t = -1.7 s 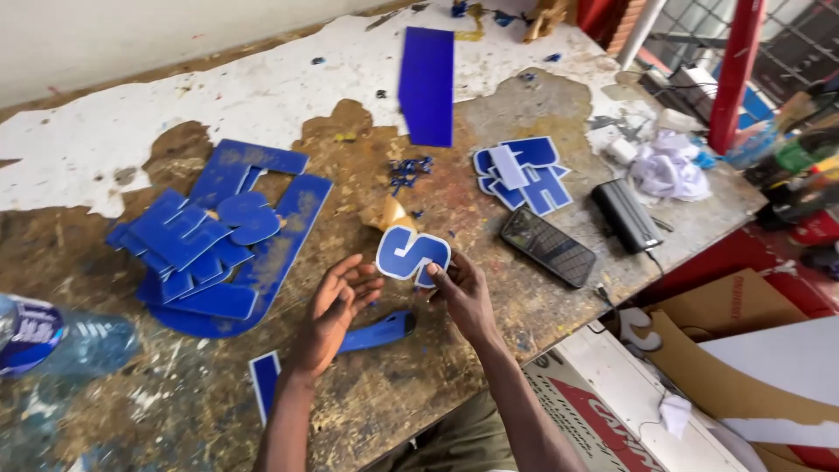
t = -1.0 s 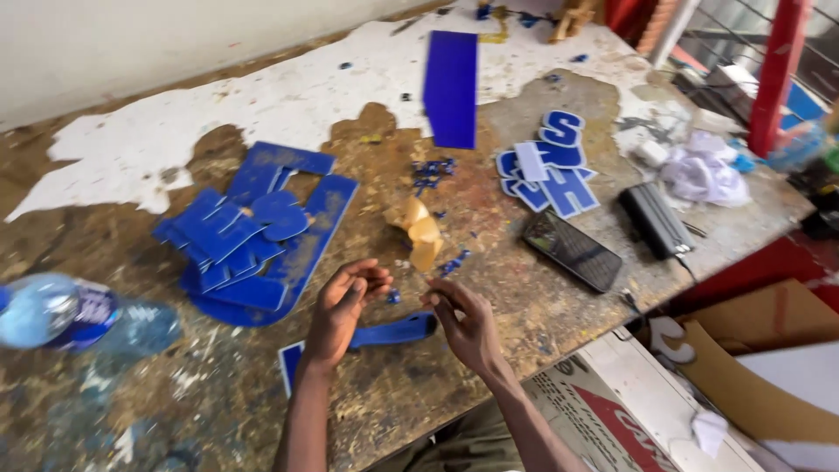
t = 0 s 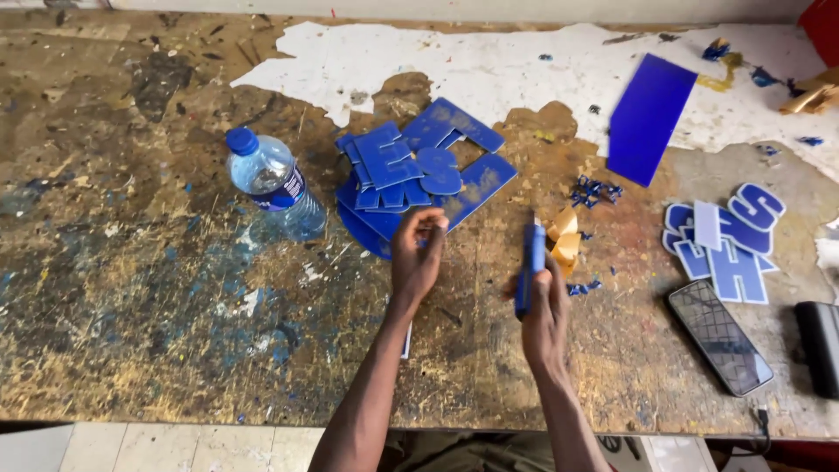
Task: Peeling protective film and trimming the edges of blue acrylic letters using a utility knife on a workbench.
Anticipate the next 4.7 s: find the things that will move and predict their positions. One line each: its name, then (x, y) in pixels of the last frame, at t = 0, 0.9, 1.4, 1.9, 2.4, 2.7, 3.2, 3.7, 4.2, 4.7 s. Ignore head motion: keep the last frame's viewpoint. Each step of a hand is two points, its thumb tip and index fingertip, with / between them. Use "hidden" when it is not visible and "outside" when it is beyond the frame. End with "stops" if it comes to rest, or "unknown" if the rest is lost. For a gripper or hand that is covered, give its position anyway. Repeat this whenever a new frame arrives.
blue utility knife: (531, 265) (465, 207) (461, 215) (480, 198) (487, 199) (486, 200) (486, 205) (492, 220) (501, 202) (498, 201)
stack of blue acrylic letters: (384, 168) (391, 175) (428, 218) (445, 214) (449, 217) (449, 216) (448, 223) (455, 208) (444, 209) (445, 209)
left hand: (444, 222)/(442, 213) (377, 195)/(358, 171) (417, 211)/(421, 192) (406, 202)/(390, 172) (403, 208)/(398, 177) (405, 197)/(388, 165) (385, 174)/(381, 170) (446, 224)/(453, 226) (394, 174)/(354, 160) (358, 186)/(339, 161)
right hand: (545, 270)/(528, 249) (450, 223)/(451, 209) (443, 215)/(437, 209) (447, 207)/(456, 222) (457, 206)/(465, 220) (456, 205)/(466, 219) (461, 220)/(470, 232) (508, 200)/(473, 198) (467, 217)/(483, 201) (464, 216)/(479, 202)

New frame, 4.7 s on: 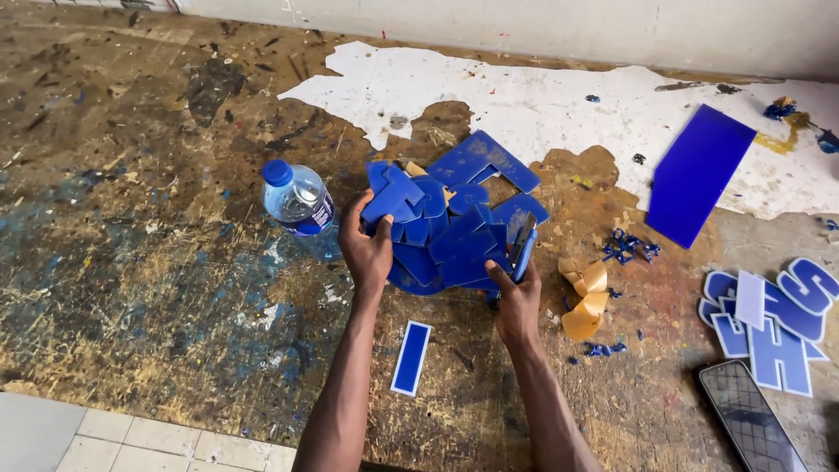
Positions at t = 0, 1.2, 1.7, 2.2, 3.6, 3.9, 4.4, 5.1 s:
blue utility knife: (523, 248) (547, 248) (549, 245) (579, 249) hidden hidden hidden (568, 256)
stack of blue acrylic letters: (468, 248) (495, 252) (497, 251) (527, 247) (495, 252) (499, 257) (503, 256) (512, 258)
solid blue letter S: (429, 197) (418, 198) (431, 204) (422, 207) hidden (482, 208) (482, 208) hidden
rounded blue acrylic letter: hidden hidden hidden hidden (424, 197) (424, 197) (430, 197) (483, 209)
left hand: (384, 215)/(368, 190) (402, 221)/(386, 197) (406, 211)/(383, 191) (388, 202)/(366, 187) (457, 268)/(449, 225) (470, 288)/(477, 245) (448, 225)/(409, 188) (459, 221)/(412, 180)
right hand: (486, 258)/(504, 244) (493, 256)/(511, 250) (493, 253)/(512, 251) (525, 249)/(540, 253) (507, 253)/(515, 248) (499, 255)/(515, 243) (513, 256)/(524, 251) (519, 255)/(530, 255)

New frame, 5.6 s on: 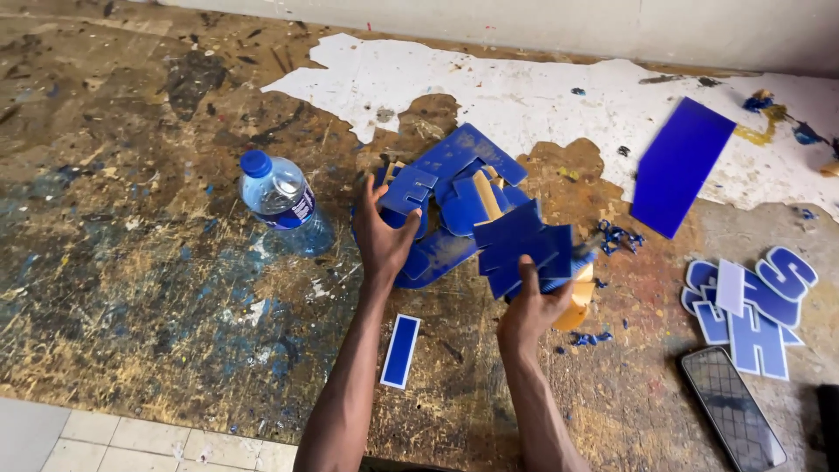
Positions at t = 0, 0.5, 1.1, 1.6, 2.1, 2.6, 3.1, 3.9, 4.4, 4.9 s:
blue utility knife: (577, 261) hidden hidden hidden hidden hidden hidden hidden (528, 321) (489, 311)
blue rectangle with white border: (400, 351) (400, 351) (400, 351) (400, 351) (400, 351) (400, 351) (400, 351) (402, 347) (403, 345) (372, 335)
plain blue rectangular letter: hidden hidden hidden hidden hidden (394, 197) (387, 189) (483, 255) (475, 350) (437, 337)
stack of blue acrylic letters: (523, 249) (497, 250) (502, 254) (510, 256) (531, 249) (511, 247) (498, 252) (496, 256) (465, 344) (433, 338)
blue acrylic letter B: hidden (401, 207) (386, 193) (474, 210) stops
left hand: (416, 212)/(369, 176) (496, 292)/(495, 232) (399, 206)/(383, 193) (472, 237)/(459, 199) (412, 213)/(379, 184) (495, 293)/(495, 254) (386, 206)/(386, 198) (466, 270)/(467, 248) (411, 360)/(398, 316) (377, 350)/(363, 305)
right hand: (519, 247)/(550, 243) (497, 248)/(518, 242) (500, 251)/(519, 245) (508, 253)/(525, 248) (526, 249)/(578, 243) (517, 247)/(542, 243) (500, 249)/(522, 243) (480, 251)/(500, 241) (480, 337)/(501, 313) (443, 335)/(463, 314)

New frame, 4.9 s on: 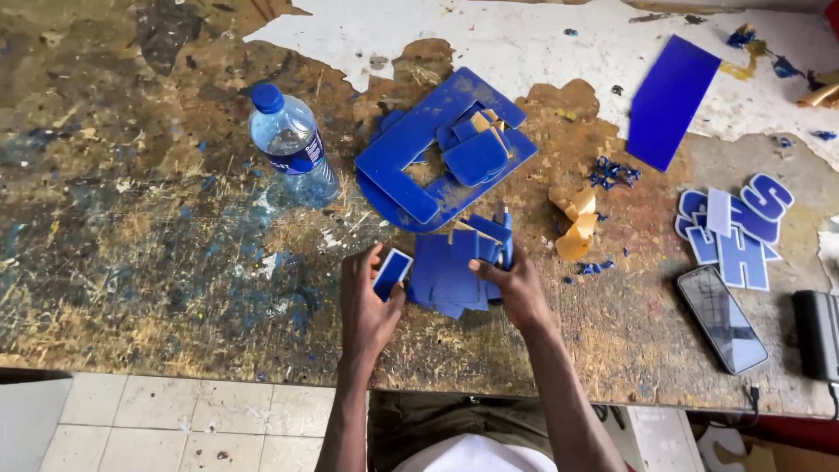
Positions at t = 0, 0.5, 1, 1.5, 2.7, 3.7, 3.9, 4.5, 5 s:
blue utility knife: (506, 241) (512, 241) (567, 232) (538, 272) (530, 266) (530, 278) (519, 261) (496, 296) (512, 297)
blue rectangle with white border: (391, 274) (463, 308) (482, 300) (489, 305) (459, 308) (487, 286) (491, 289) (485, 340) (483, 332)
plain blue rectangular letter: (463, 262) (434, 237) (434, 237) (434, 237) (495, 259) (506, 282) (508, 288) (509, 341) (508, 342)
stack of blue acrylic letters: (455, 269) (422, 245) stops
left hand: (395, 290)/(378, 248) (469, 320)/(457, 284) (480, 313)/(485, 280) (494, 314)/(492, 280) (453, 300)/(442, 282) (492, 324)/(501, 285) (489, 327)/(497, 291) (485, 380)/(487, 326) (496, 369)/(490, 315)
right hand: (463, 266)/(479, 247) (494, 243)/(499, 237) (550, 236)/(551, 221) (516, 284)/(518, 265) (497, 288)/(509, 278) (517, 297)/(518, 274) (509, 281)/(511, 249) (498, 318)/(492, 280) (498, 319)/(501, 282)

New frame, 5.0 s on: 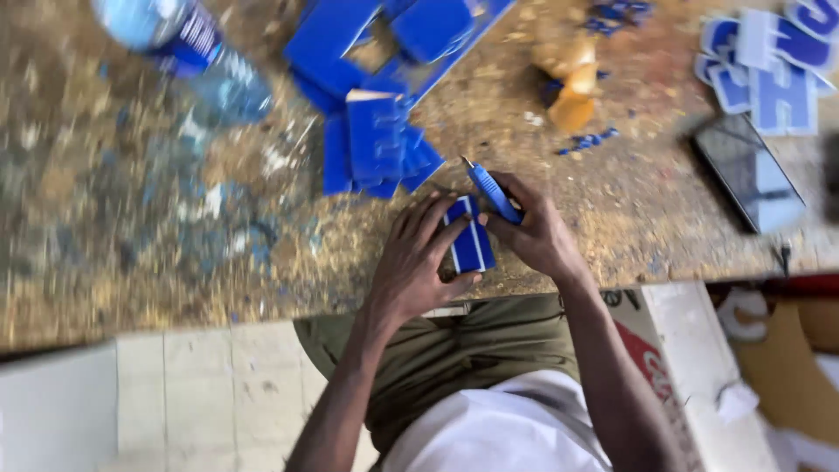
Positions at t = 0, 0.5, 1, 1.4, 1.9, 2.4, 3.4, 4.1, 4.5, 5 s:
blue utility knife: (493, 191) (498, 246) (499, 272) (561, 265) (534, 262) (535, 255) (529, 254) (529, 257) (578, 266) (559, 286)
blue rectangle with white border: (463, 236) (463, 252) (463, 252) (467, 230) (467, 231) (472, 222) stops
plain blue rectangular letter: (484, 243) (484, 236) (484, 228) (484, 228) (488, 221) (491, 211) (485, 219) stops
left hand: (483, 275)/(469, 216) (473, 235)/(467, 191) (448, 217)/(447, 221) (484, 256)/(473, 227) (479, 279)/(469, 220) (484, 268)/(474, 216) stops
right hand: (480, 219)/(479, 175) (500, 245)/(484, 222) (557, 314)/(495, 236) (556, 267)/(541, 230) (515, 262)/(524, 218) (516, 258)/(520, 219) (510, 258)/(515, 220) (505, 262)/(514, 221) (572, 265)/(572, 233) (537, 290)/(556, 254)

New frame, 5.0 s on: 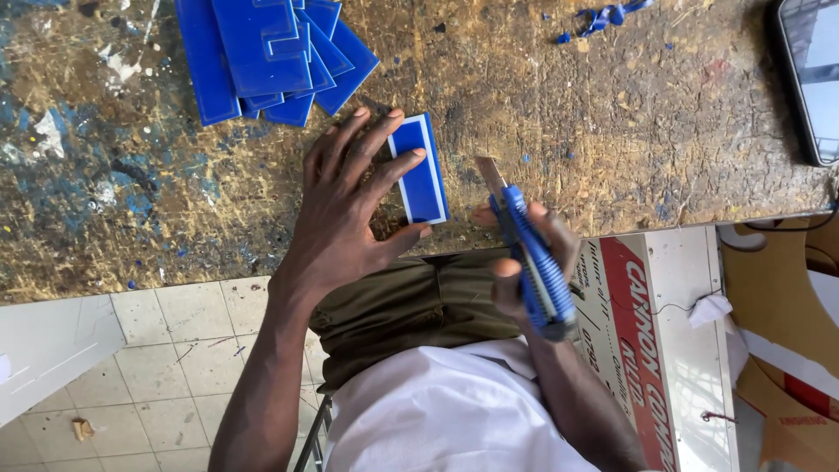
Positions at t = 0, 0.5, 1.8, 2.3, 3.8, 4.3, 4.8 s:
blue utility knife: (532, 258) (491, 274) stops
right hand: (503, 262)/(533, 213) (455, 287)/(476, 238) (455, 274)/(476, 233) stops

